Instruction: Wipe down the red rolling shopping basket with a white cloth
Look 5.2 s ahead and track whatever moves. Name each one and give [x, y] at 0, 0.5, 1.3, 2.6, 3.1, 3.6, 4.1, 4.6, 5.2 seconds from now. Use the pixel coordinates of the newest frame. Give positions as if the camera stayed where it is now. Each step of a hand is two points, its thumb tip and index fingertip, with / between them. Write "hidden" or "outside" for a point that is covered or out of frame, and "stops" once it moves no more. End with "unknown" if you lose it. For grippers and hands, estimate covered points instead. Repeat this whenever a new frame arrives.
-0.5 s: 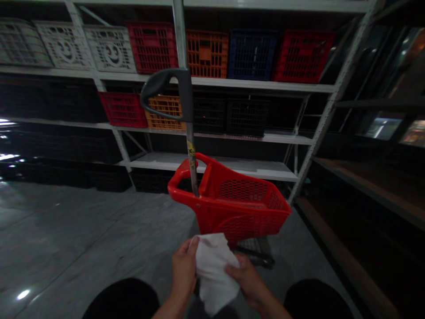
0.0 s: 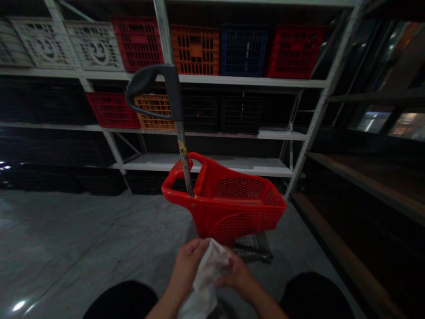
white cloth: [207, 276] [218, 268] [205, 262] [195, 199] [211, 204] [226, 210] [240, 215] [241, 213] [242, 210]
right hand: [219, 285]/[217, 248] [231, 262]/[231, 241] [205, 291]/[199, 270] [200, 197]/[194, 190] unknown

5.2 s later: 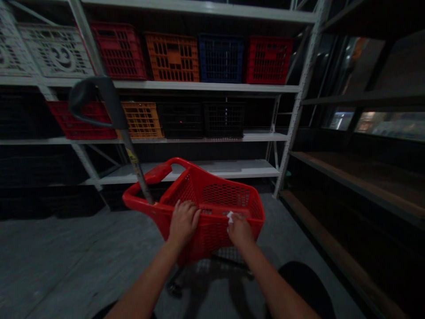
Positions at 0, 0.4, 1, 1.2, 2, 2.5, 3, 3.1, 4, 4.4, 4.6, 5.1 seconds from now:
white cloth: [230, 217] [249, 227] [247, 230] [242, 235] [243, 224] [242, 225] [242, 211] [239, 221] [237, 230] [247, 211] [241, 219] [228, 213]
red rolling shopping basket: [207, 212] [202, 211] [195, 210] [194, 210] [194, 210] [193, 210] [190, 211] [190, 212] [191, 215] [193, 218] [192, 218] [189, 220]
left hand: [198, 213]/[198, 211] [208, 213]/[204, 218] [193, 214]/[190, 219] [211, 219]/[211, 220] [231, 225]/[228, 231] [226, 226]/[224, 233] [220, 229]/[219, 238] [219, 230]/[218, 238] [209, 240]/[207, 249] [197, 242]/[194, 251] [209, 236]/[206, 243] [223, 247]/[219, 253]
right hand: [233, 224]/[230, 217] [251, 225]/[244, 222] [250, 234]/[244, 231] [247, 234]/[241, 231] [245, 226]/[242, 227] [244, 226]/[241, 228] [243, 214]/[240, 214] [240, 222]/[237, 221] [240, 232]/[237, 231] [249, 211]/[247, 213] [243, 218]/[244, 221] [230, 215]/[230, 217]

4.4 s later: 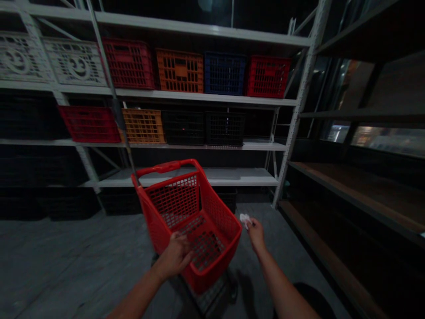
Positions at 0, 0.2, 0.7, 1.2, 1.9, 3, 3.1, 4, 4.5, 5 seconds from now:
white cloth: [245, 220] [238, 227] [225, 221] [223, 223] [219, 213] [203, 250] [203, 240] [186, 255] [192, 230] [202, 218]
red rolling shopping basket: [191, 224] [189, 225] [186, 226] [187, 230] [189, 226] [182, 227] [182, 228] [181, 227] [181, 225] [183, 223]
left hand: [193, 250]/[189, 259] [205, 244]/[202, 251] [219, 256]/[214, 262] [215, 261]/[211, 266] [206, 260]/[201, 268] [203, 267]/[199, 268] [202, 268]/[195, 271] [188, 277]/[179, 279] [179, 263]/[171, 262] [179, 245]/[175, 247]
right hand: [247, 220]/[245, 222] [241, 227]/[242, 230] [227, 223]/[227, 225] [226, 224]/[226, 226] [221, 213]/[220, 213] [206, 248]/[201, 249] [207, 238]/[203, 241] [194, 254]/[185, 252] [197, 232]/[190, 230] [204, 223]/[198, 219]

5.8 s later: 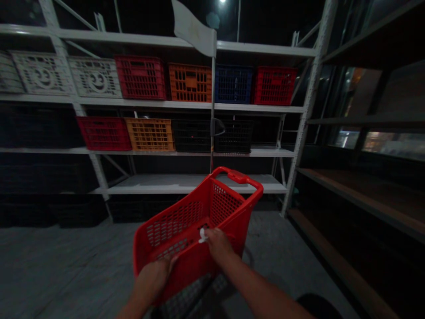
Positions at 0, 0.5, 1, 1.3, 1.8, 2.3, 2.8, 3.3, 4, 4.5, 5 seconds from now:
white cloth: [203, 236] [220, 224] [253, 203] [232, 215] [251, 221] [243, 219] [257, 211] [259, 205] [242, 195] [248, 208] [250, 197]
red rolling shopping basket: [195, 233] [190, 238] [189, 236] [188, 235] [190, 235] [192, 232] [190, 233] [186, 240] stops
left hand: [175, 258]/[170, 264] [184, 247]/[181, 252] [199, 236]/[192, 242] [197, 236]/[190, 243] [215, 224]/[209, 228] [230, 215]/[221, 224] [232, 220]/[221, 227] [228, 226]/[217, 232] [222, 228]/[210, 235] [222, 228]/[212, 232] [213, 232]/[205, 237]
right hand: [211, 236]/[205, 237] [226, 225]/[220, 226] [254, 206]/[247, 204] [240, 221]/[231, 214] [252, 223]/[249, 220] [249, 217]/[247, 214] [257, 212]/[257, 210] [259, 203]/[257, 201] [245, 206]/[245, 207] [252, 208]/[253, 211] [252, 197]/[248, 198]

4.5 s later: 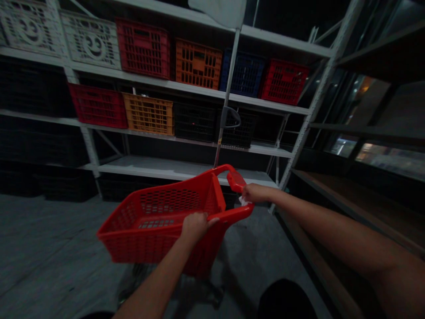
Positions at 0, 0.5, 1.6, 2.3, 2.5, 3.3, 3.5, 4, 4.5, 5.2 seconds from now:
white cloth: [243, 200] [246, 190] [219, 190] [215, 188] [214, 187] [222, 183] [218, 194] [213, 199] [227, 184] [229, 192]
red rolling shopping basket: [178, 222] [178, 223] [173, 215] [169, 214] [170, 211] [172, 211] [174, 212] [175, 210] [177, 210] [182, 209]
left hand: [215, 217]/[204, 220] [206, 219]/[197, 224] [216, 221]/[203, 221] [216, 222]/[205, 225] [213, 223]/[202, 226] [213, 223]/[200, 227] [213, 223]/[200, 226] [216, 220]/[203, 222] [214, 220]/[201, 222] [213, 216]/[200, 218]
right hand: [246, 201]/[248, 204] [247, 191]/[244, 191] [219, 193]/[214, 194] unknown

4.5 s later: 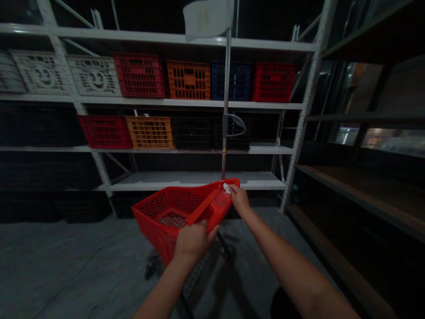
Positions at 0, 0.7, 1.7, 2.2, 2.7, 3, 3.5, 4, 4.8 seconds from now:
white cloth: [227, 189] [230, 197] [228, 206] [227, 196] [197, 201] [193, 203] [186, 205] [215, 207] [221, 207]
red rolling shopping basket: [180, 220] [184, 218] [188, 216] [185, 223] [179, 222] [177, 224] [179, 224] [181, 223] [190, 222]
left hand: [215, 226]/[204, 230] [214, 223]/[203, 225] [207, 225]/[198, 227] [186, 231]/[181, 224] [185, 221]/[172, 228] [178, 223]/[165, 229] [180, 222]/[167, 226] [175, 221]/[165, 223] [176, 222]/[171, 219]
right hand: [231, 190]/[227, 188] [233, 204]/[230, 198] [228, 206]/[229, 202] [229, 193]/[227, 196] [192, 202]/[191, 203] [197, 202]/[195, 205] [189, 205]/[187, 208] [220, 205]/[218, 207] [225, 215]/[216, 212]

